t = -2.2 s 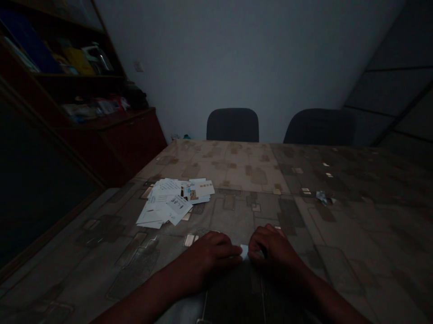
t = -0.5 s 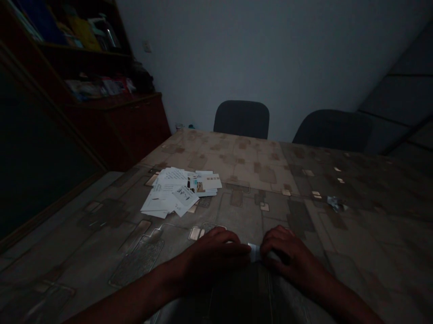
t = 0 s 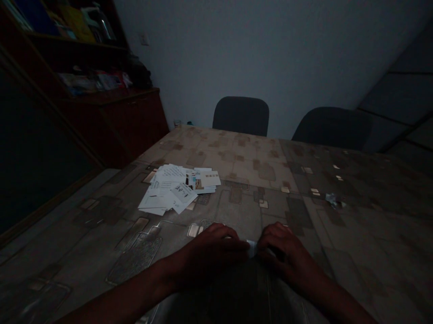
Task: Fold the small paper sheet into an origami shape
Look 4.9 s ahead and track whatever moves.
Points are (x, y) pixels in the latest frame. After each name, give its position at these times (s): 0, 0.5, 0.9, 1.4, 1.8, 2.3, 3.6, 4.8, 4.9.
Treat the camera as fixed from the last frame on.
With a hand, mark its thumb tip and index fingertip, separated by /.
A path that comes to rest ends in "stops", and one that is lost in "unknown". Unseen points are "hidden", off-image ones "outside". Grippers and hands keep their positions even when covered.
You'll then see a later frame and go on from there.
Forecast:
left hand: (239, 258)/(249, 251) (241, 258)/(250, 252) (241, 258)/(250, 251) (242, 260)/(247, 251) (231, 259)/(249, 249) (235, 259)/(247, 249) (239, 261)/(248, 251) (243, 261)/(249, 250) (243, 262)/(250, 251)
right hand: (258, 252)/(259, 257) (261, 249)/(260, 253) (259, 248)/(257, 250) (259, 248)/(258, 250) (259, 247)/(257, 250) (258, 252)/(254, 252) (255, 250)/(253, 254) (257, 248)/(255, 243) (260, 246)/(257, 244)

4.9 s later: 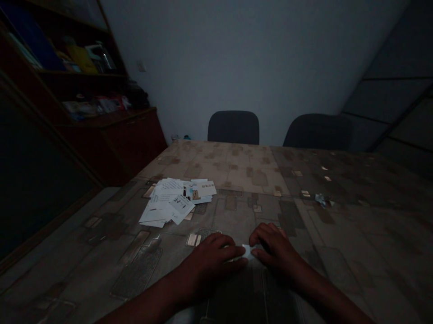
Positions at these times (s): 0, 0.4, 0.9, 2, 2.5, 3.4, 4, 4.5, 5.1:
small folded white paper: (248, 252) (248, 252) (247, 252) (237, 245) (235, 246) (238, 246) (242, 257) (239, 254) (240, 252)
left hand: (241, 267)/(247, 256) (241, 267)/(246, 255) (242, 268)/(245, 256) (244, 251)/(232, 258) (241, 251)/(230, 261) (239, 254)/(233, 266) (237, 254)/(233, 261) (233, 253)/(230, 263) (235, 250)/(229, 262)
right hand: (257, 250)/(254, 249) (257, 255)/(252, 247) (257, 253)/(255, 247) (245, 246)/(248, 251) (243, 247)/(244, 251) (244, 247)/(249, 252) (250, 249)/(249, 256) (251, 257)/(245, 261) (251, 256)/(245, 260)

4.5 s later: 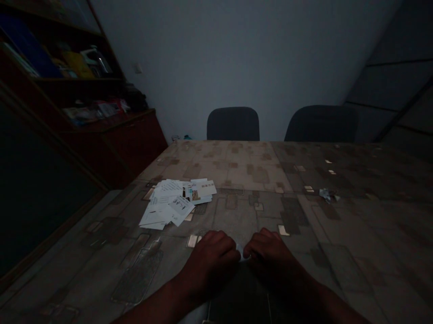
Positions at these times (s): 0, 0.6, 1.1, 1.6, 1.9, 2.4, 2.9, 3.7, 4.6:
left hand: (235, 253)/(232, 263) (237, 250)/(232, 262) (236, 248)/(233, 256) (234, 249)/(233, 252) (238, 252)/(232, 252) (239, 251)/(232, 250) (232, 257)/(227, 265) (232, 260)/(233, 258) (233, 261)/(235, 256)
right hand: (254, 256)/(247, 261) (254, 255)/(248, 260) (252, 255)/(248, 258) (249, 252)/(249, 260) (249, 254)/(249, 258) (251, 254)/(244, 254) (250, 255)/(245, 256) (247, 247)/(248, 256) (248, 250)/(248, 257)

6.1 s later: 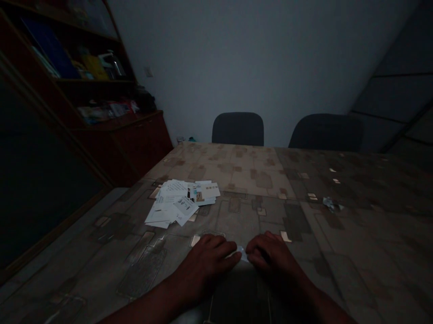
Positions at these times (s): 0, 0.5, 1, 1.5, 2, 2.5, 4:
left hand: (232, 268)/(243, 257) (231, 268)/(240, 259) (231, 267)/(243, 259) (232, 267)/(243, 257) (238, 259)/(241, 256) (240, 249)/(238, 254) (241, 251)/(241, 259)
right hand: (252, 256)/(249, 256) (250, 257)/(252, 267) (258, 258)/(256, 267) (255, 259)/(257, 272) (252, 257)/(249, 259) stops

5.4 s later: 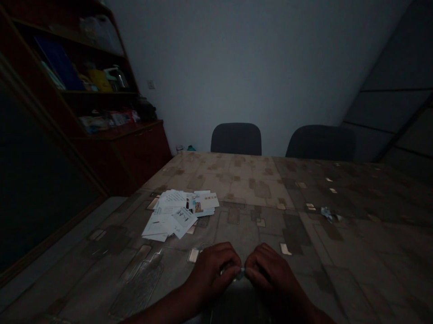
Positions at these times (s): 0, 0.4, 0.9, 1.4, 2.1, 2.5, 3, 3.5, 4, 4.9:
small folded white paper: (242, 271) (241, 268) (242, 268) (246, 259) (242, 267) (242, 262) (243, 266) (246, 267) (248, 267) (246, 262)
left hand: (240, 269)/(240, 276) (238, 263)/(237, 272) (238, 264)/(237, 272) (240, 259)/(240, 265) (239, 263)/(237, 268) (238, 264)/(238, 266) (239, 263)/(236, 272) (243, 270)/(240, 275) (246, 271)/(242, 274) (240, 268)/(242, 267)
right hand: (246, 266)/(251, 277) (251, 261)/(252, 270) (251, 261)/(250, 271) (253, 255)/(255, 265) (251, 264)/(251, 271) (251, 259)/(251, 266) (249, 261)/(249, 272) (256, 264)/(254, 278) (253, 266)/(255, 277) (255, 268)/(252, 270)

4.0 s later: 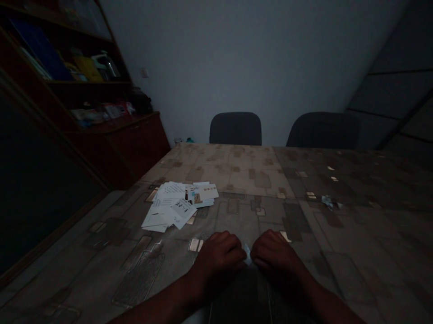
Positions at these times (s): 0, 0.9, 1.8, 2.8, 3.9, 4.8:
left hand: (246, 258)/(242, 261) (240, 255)/(242, 255) (239, 254)/(242, 255) (246, 252)/(244, 256) (249, 250)/(246, 255) (247, 248)/(243, 257)
right hand: (253, 253)/(255, 263) (254, 255)/(252, 257) (255, 253)/(252, 251) (256, 253)/(251, 250) (253, 247)/(254, 254) (253, 247)/(255, 256)

